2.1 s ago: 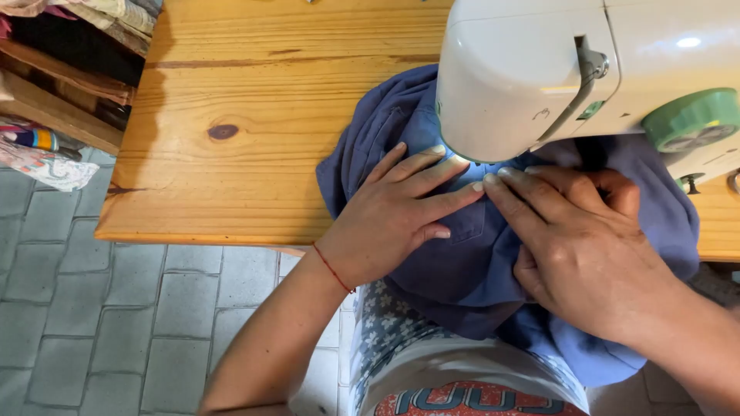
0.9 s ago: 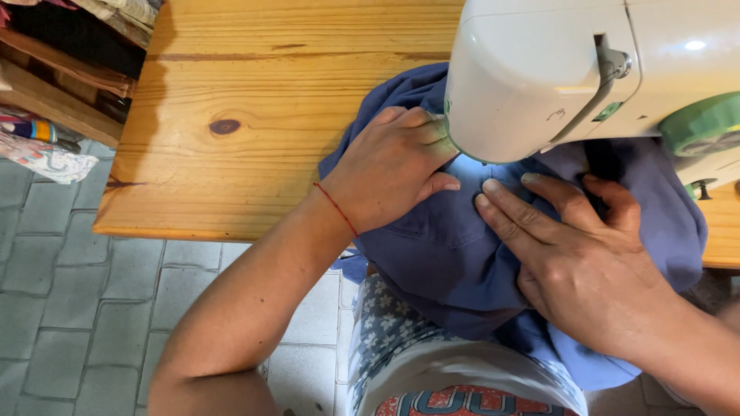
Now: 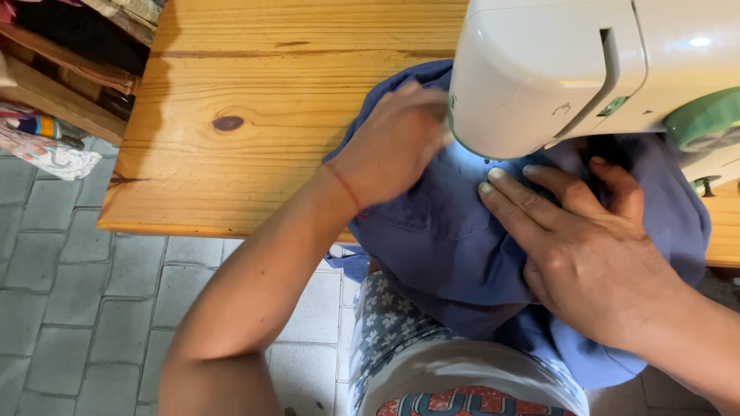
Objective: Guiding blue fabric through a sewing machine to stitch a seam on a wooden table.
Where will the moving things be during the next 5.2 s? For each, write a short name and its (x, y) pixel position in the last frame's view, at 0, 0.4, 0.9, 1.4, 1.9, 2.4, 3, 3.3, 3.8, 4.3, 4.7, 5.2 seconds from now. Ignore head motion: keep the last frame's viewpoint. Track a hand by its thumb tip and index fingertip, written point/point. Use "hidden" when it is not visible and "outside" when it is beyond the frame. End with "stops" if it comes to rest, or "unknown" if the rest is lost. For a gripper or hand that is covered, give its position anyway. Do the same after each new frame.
blue fabric garment: (490, 235) (488, 241) (489, 237) (490, 237) (492, 235) (494, 234) (495, 231) (497, 229) (497, 228) (498, 229) (507, 224) (513, 228)
left hand: (446, 136)/(449, 135) (479, 92)/(470, 99) (465, 86)/(448, 76) (470, 101)/(457, 105) (482, 102)/(473, 105) (483, 97)/(472, 104) (487, 93)/(482, 84) (487, 91)/(487, 69) (500, 80)/(511, 39) (474, 115)/(500, 59) (451, 222)/(486, 176) (448, 234)/(489, 180)
right hand: (534, 250)/(486, 188) (527, 246)/(483, 198) (532, 250)/(485, 196) (533, 253)/(484, 196) (537, 249)/(484, 192) (538, 249)/(485, 187) (539, 242)/(484, 179) (539, 240)/(487, 178) (539, 233)/(487, 172) (542, 236)/(492, 177) (549, 313)/(571, 283) (527, 345)/(573, 333)

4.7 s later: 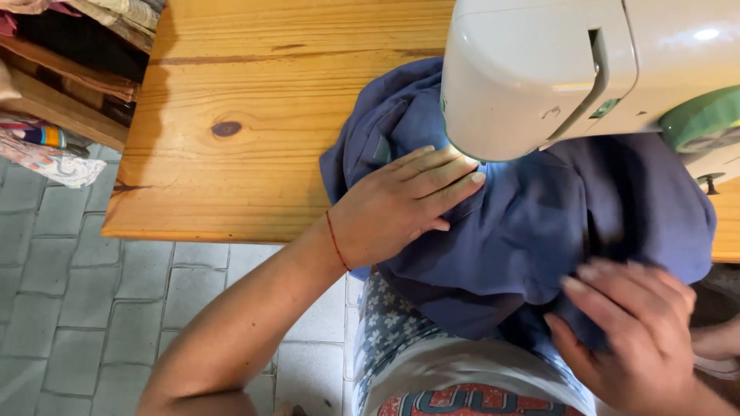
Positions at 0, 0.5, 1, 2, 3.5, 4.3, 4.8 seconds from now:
blue fabric garment: (503, 225) (509, 229) (508, 221) (487, 238) (492, 234) (493, 229) (492, 226)
left hand: (447, 224)/(480, 178) (445, 236)/(484, 181) (446, 228)/(479, 180) (457, 257)/(482, 209) (477, 98)/(451, 105) (480, 104)/(467, 89) (491, 98)/(485, 45)
right hand: (547, 314)/(569, 284) (529, 344)/(576, 331) (543, 269)/(560, 248) (523, 240)/(478, 181) (515, 225)/(481, 187) (517, 222)/(485, 178) (511, 213)/(487, 171)

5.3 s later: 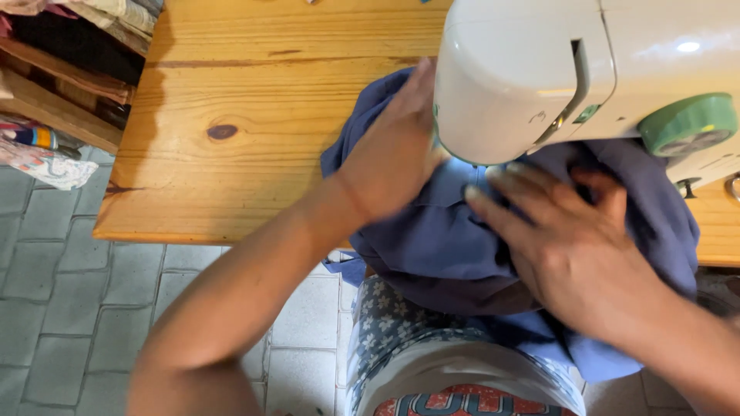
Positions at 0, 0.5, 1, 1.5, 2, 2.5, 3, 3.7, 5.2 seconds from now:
blue fabric garment: (482, 231) (501, 223) (512, 222) (507, 213) (509, 222) (479, 244) (484, 233) (468, 235) (488, 230)
left hand: (453, 146)/(459, 64) (436, 219)/(467, 178) (430, 203)/(466, 177) (436, 204)/(470, 175) (437, 209)/(470, 182) (453, 202)/(471, 181) (442, 190)/(471, 176) (383, 216)/(407, 195) (425, 232)/(469, 182)
right hand: (513, 238)/(474, 194) (510, 357)/(479, 337) (542, 265)/(579, 268) (560, 249)/(522, 223) (590, 311)/(565, 281) (518, 248)/(480, 214) (557, 260)/(526, 259) (514, 243)/(468, 198) (526, 225)/(499, 173)

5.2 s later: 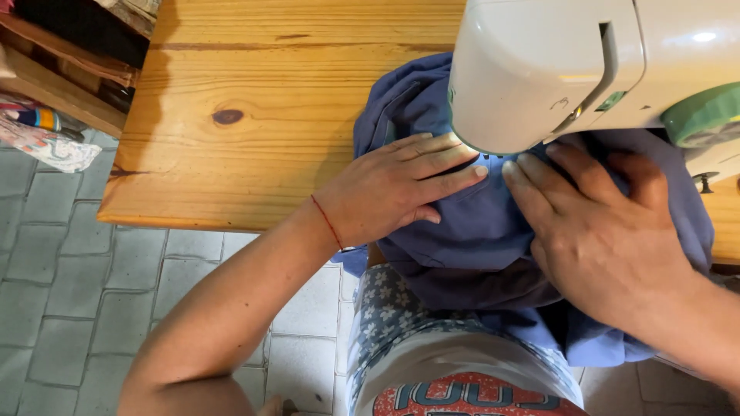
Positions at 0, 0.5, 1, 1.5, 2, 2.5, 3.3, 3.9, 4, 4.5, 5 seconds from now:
left hand: (434, 223)/(482, 173) (437, 223)/(481, 172) (436, 230)/(482, 170) (435, 226)/(483, 163) (433, 216)/(482, 161) (443, 201)/(480, 169) (442, 205)/(480, 173) (431, 214)/(480, 178) stops
right hand: (539, 218)/(513, 164) (545, 214)/(519, 155) (546, 217)/(521, 151) (546, 217)/(521, 143) (546, 206)/(530, 157) (538, 232)/(503, 208) (542, 218)/(508, 173) (558, 198)/(524, 159) (556, 190)/(521, 152) (562, 189)/(522, 148) (569, 190)/(523, 139)

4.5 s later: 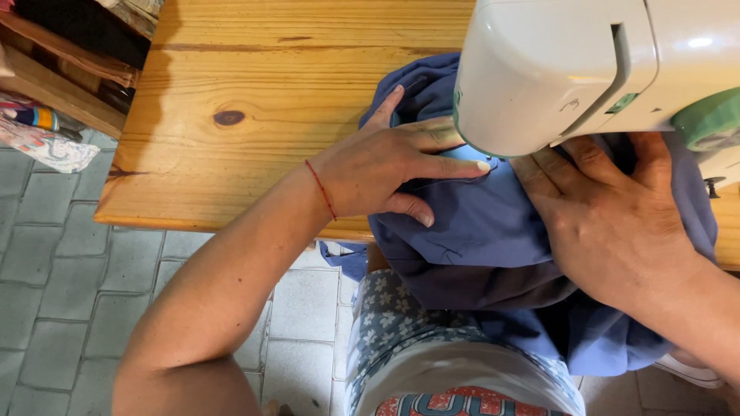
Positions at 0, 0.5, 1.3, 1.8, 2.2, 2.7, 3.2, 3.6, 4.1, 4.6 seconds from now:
blue fabric garment: (506, 224) (508, 221) (508, 224) (510, 221) (511, 220) (512, 218) (531, 221) (552, 226) (531, 233) (514, 234)
left hand: (433, 222)/(484, 171) (430, 218)/(483, 166) (434, 230)/(479, 170) (436, 224)/(481, 165) (435, 221)/(480, 161) (435, 217)/(481, 158) (444, 221)/(483, 161) (435, 213)/(478, 160) (448, 226)/(478, 164) (467, 224)/(479, 169)
right hand: (565, 195)/(525, 154) (571, 197)/(526, 145) (552, 204)/(520, 165) (552, 193)/(526, 151) (556, 188)/(523, 140) (556, 187)/(525, 139) (604, 337)/(738, 300) (712, 324)/outside (606, 262)/(558, 200) (577, 207)/(552, 142)

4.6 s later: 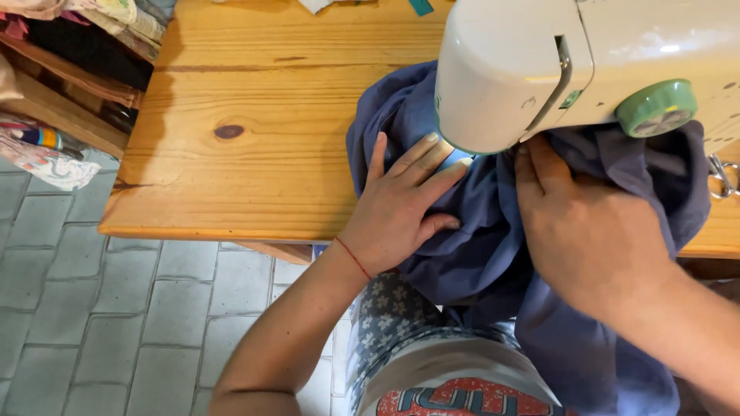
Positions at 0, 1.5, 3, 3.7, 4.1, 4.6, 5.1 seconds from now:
blue fabric garment: (497, 225) (483, 232) (484, 229) (486, 227) stops
left hand: (455, 220)/(463, 169) (447, 218)/(464, 164) (471, 230)/(464, 167) (433, 187)/(459, 158) (405, 201)/(460, 161) (410, 218)/(461, 161) (425, 229)/(466, 161)
right hand: (550, 197)/(524, 141) (509, 211)/(482, 175) (510, 206)/(488, 167) (513, 207)/(485, 168) (513, 207)/(487, 169) (515, 204)/(489, 170) (516, 200)/(490, 164)

